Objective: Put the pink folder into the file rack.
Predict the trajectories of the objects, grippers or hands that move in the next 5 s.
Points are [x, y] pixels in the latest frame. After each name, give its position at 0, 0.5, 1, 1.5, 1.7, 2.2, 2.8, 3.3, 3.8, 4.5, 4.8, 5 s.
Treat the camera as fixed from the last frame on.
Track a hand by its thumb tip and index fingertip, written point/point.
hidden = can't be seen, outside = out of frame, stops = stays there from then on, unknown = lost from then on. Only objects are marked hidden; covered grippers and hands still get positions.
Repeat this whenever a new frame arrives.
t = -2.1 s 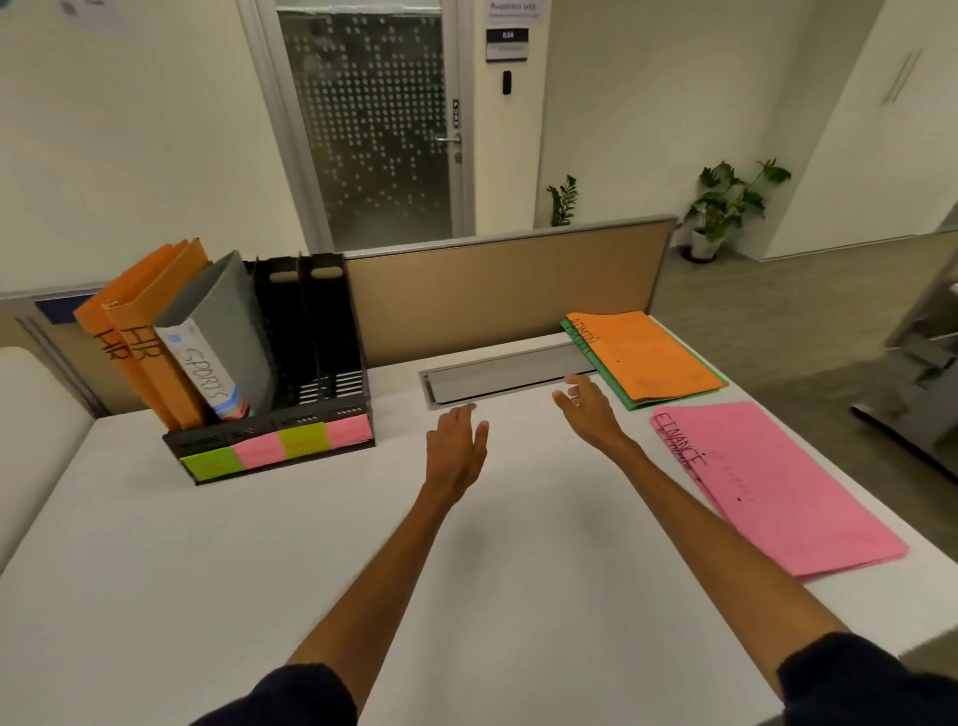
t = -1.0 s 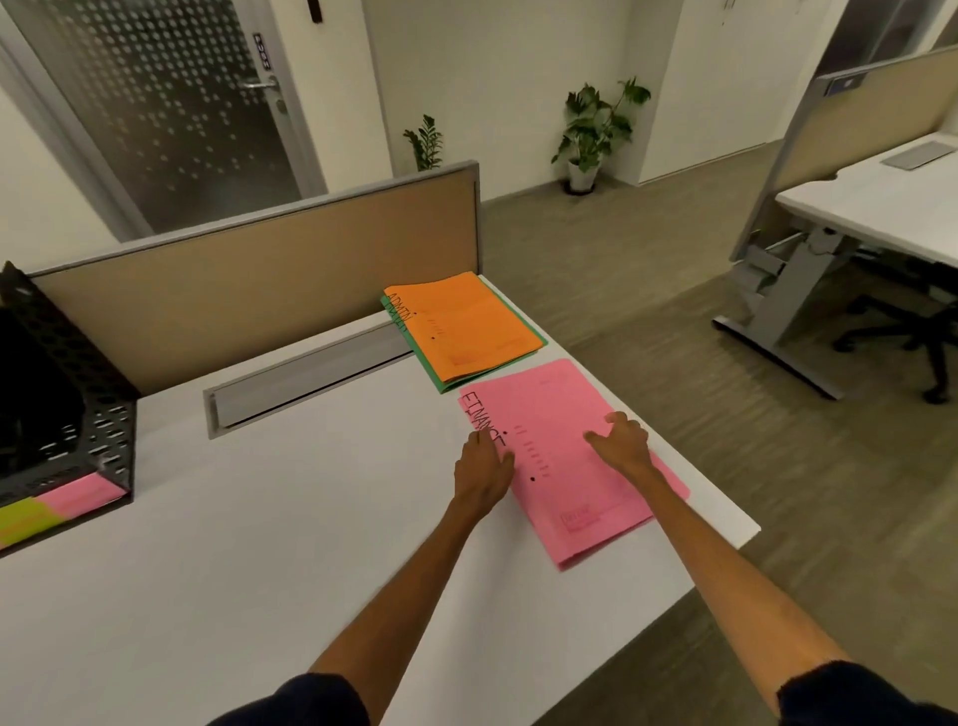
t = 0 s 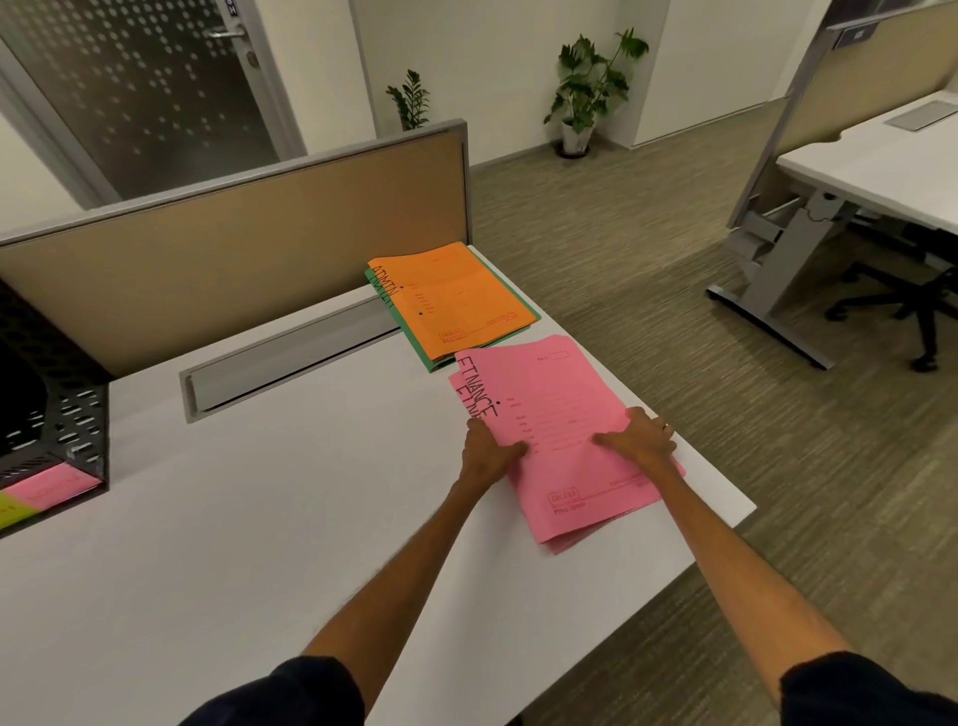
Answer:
pink FINANCE folder: [561, 433] [554, 418] [522, 385] [413, 391] [360, 403] [112, 383] outside outside outside outside outside outside
left hand: [526, 448]/[492, 425] [519, 418]/[486, 409] [483, 383]/[463, 369] [367, 401]/[347, 395] [309, 419]/[287, 409] [86, 468]/[140, 453] outside outside outside outside outside outside
right hand: [591, 438]/[631, 417] [605, 408]/[624, 417] [486, 311]/[529, 268] [323, 289]/[352, 243] [248, 301]/[281, 253] outside outside outside outside outside outside outside

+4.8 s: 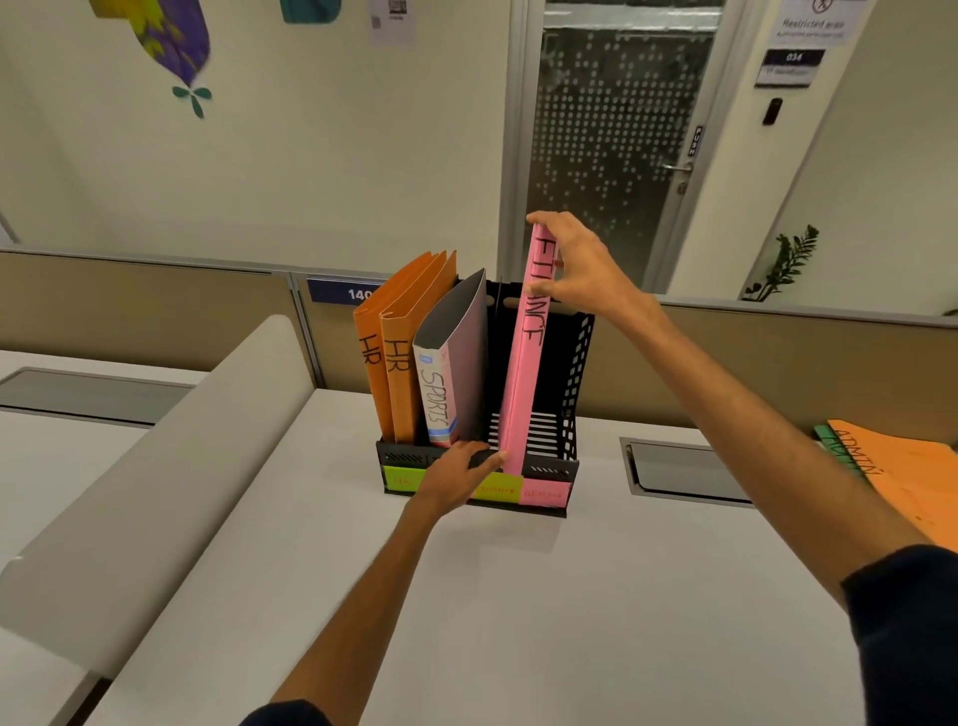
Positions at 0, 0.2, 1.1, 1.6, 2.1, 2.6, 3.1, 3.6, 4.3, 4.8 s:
pink FINANCE folder: [527, 352] [517, 350] [515, 341] [517, 337] [495, 359] [498, 370] stops
left hand: [504, 454]/[488, 448] [504, 448]/[486, 451] [503, 441]/[478, 446] [506, 441]/[476, 446] [494, 432]/[476, 433] [487, 430]/[477, 437] [497, 438]/[480, 428] [627, 518]/[599, 485] outside/[946, 667] outside
right hand: [524, 291]/[530, 219] [519, 293]/[522, 217] [505, 295]/[511, 219] [507, 295]/[520, 218] [504, 328]/[499, 263] [480, 352]/[475, 321] [521, 364]/[514, 306] [716, 488]/[716, 450] outside outside

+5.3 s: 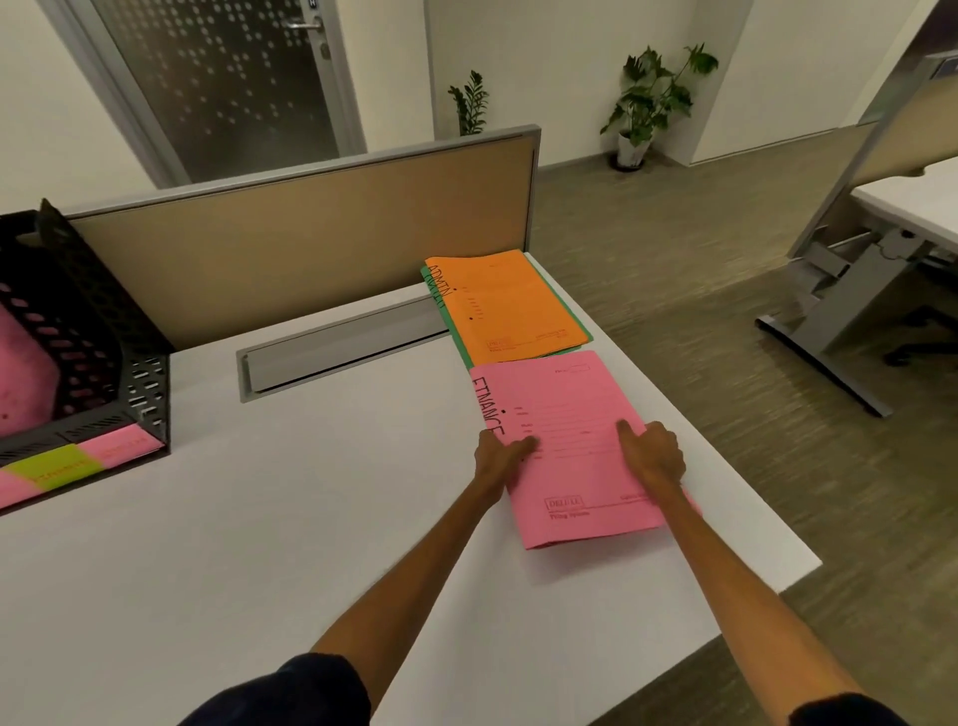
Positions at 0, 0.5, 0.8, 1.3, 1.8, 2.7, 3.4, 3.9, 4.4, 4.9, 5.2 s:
pink FINANCE folder: [572, 445] [504, 412] [382, 414] [119, 458] outside outside outside outside outside outside outside
left hand: [538, 446]/[520, 435] [468, 416]/[440, 402] [337, 428]/[316, 416] [92, 473]/[72, 467] outside outside/[39, 500] outside outside outside outside outside
right hand: [621, 422]/[645, 437] [563, 389]/[581, 398] [404, 367]/[433, 352] outside outside outside outside outside outside outside outside

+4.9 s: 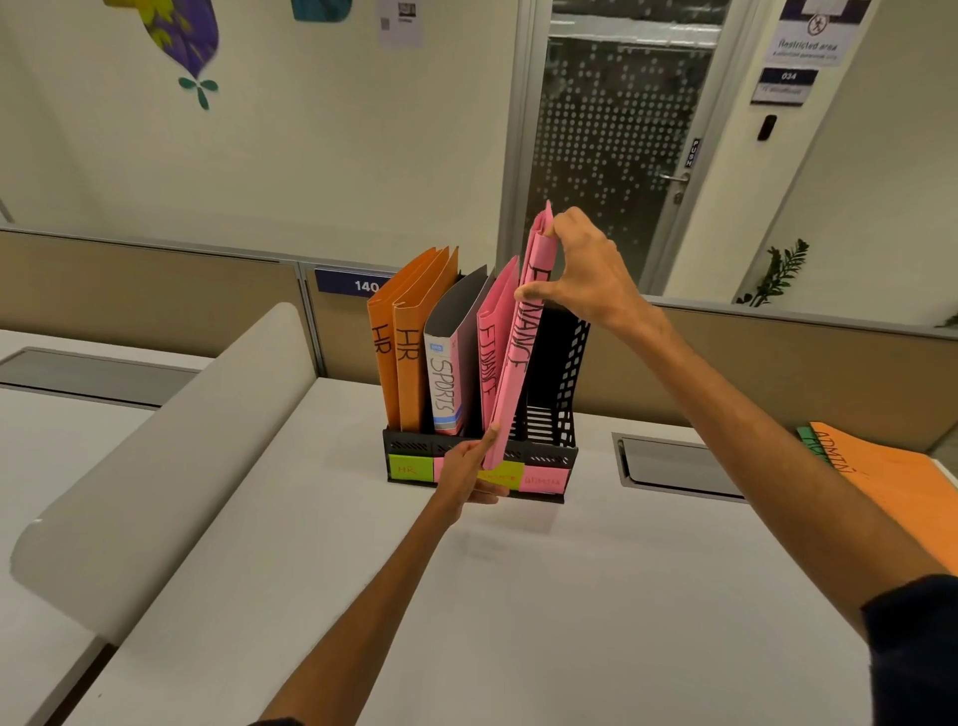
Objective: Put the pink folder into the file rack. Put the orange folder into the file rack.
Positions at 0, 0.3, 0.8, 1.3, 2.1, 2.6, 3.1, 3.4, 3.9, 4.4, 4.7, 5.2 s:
pink FINANCE folder: [519, 341] [521, 340] [521, 328] [523, 327] [524, 327] [510, 325] [508, 346] [512, 361] stops
left hand: [499, 428]/[494, 442] [499, 415]/[492, 434] [499, 431]/[475, 433] [503, 432]/[471, 441] [507, 425]/[473, 451] [499, 421]/[473, 453] [497, 426]/[474, 434] [497, 420]/[474, 404] [517, 418]/[501, 400] [603, 481]/[584, 474] [710, 521]/[675, 490] [957, 663]/[879, 606]
right hand: [512, 292]/[542, 247] [512, 280]/[544, 235] [516, 273]/[544, 234] [517, 270]/[542, 232] [517, 280]/[540, 253] [492, 287]/[510, 266] [490, 346]/[504, 297] [496, 365]/[518, 310] [550, 382]/[557, 365] [699, 473]/[699, 458] [833, 538]/[825, 518] outside

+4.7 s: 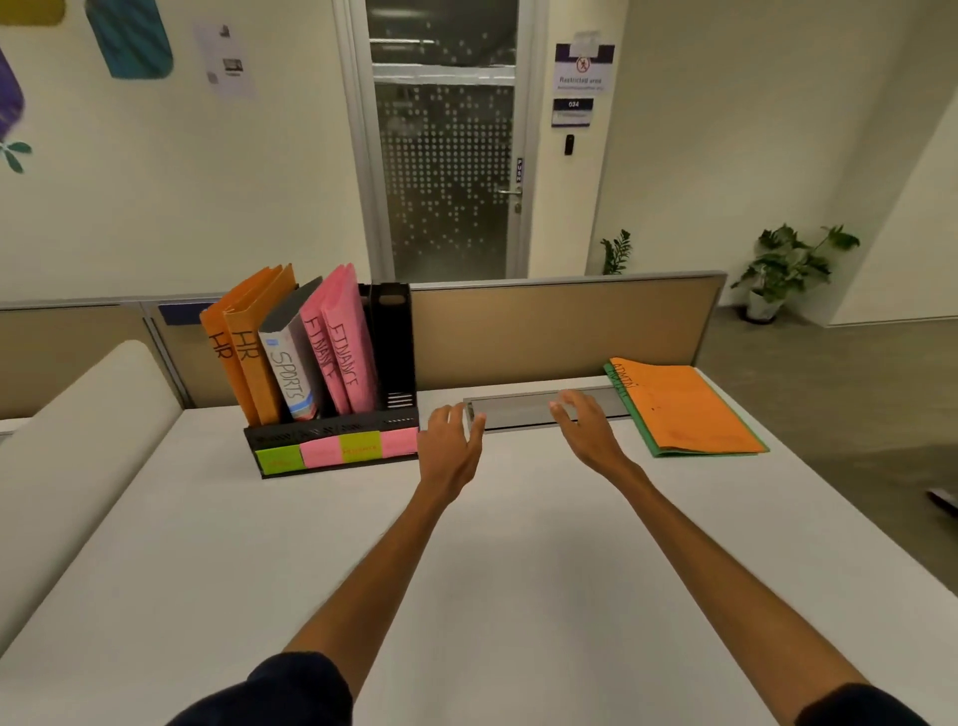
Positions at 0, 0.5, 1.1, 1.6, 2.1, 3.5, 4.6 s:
orange ADMIN folder: [684, 406] [684, 406] [684, 406] [684, 406] [660, 418] [668, 410] [624, 386]
left hand: [479, 415]/[464, 405] [629, 460]/[599, 446] [701, 474]/[669, 461] [698, 445]/[669, 437] [689, 429]/[668, 431] [700, 423]/[688, 418] [675, 450]/[680, 440]
right hand: [555, 405]/[559, 398] [710, 464]/[711, 454] [788, 492]/[791, 487] [783, 452]/[785, 449] [759, 433]/[762, 432] [770, 448]/[777, 441] [691, 293]/[691, 270]

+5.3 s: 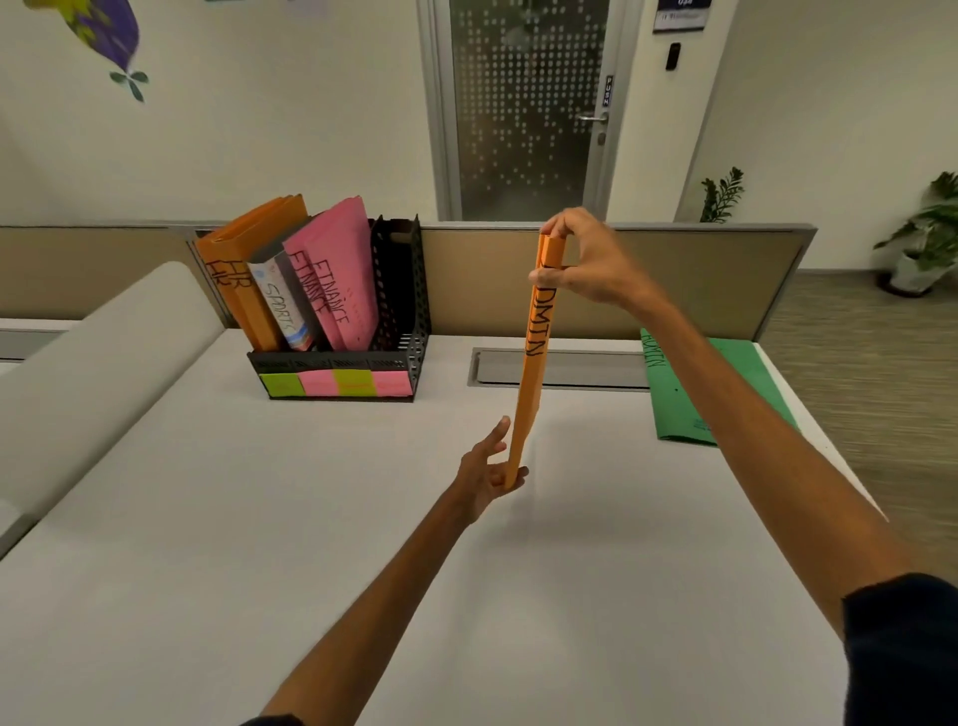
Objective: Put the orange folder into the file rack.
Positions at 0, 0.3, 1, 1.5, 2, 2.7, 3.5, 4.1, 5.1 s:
orange ADMIN folder: [534, 356] [494, 361] [425, 342] [360, 294] [339, 259] [359, 254] [365, 249] stops
left hand: [509, 425]/[511, 443] [472, 427]/[478, 442] [422, 427]/[421, 426] [371, 378]/[374, 373] [353, 336]/[362, 338] [371, 354]/[364, 333] [373, 338]/[366, 326] [383, 344]/[362, 332] [374, 334]/[365, 336]
right hand: [530, 274]/[550, 245] [476, 280]/[494, 249] [397, 276]/[416, 243] [314, 227]/[330, 194] [297, 176]/[308, 143] [341, 198]/[348, 157] [341, 198]/[353, 159] [340, 196]/[358, 156] [345, 199]/[368, 162]

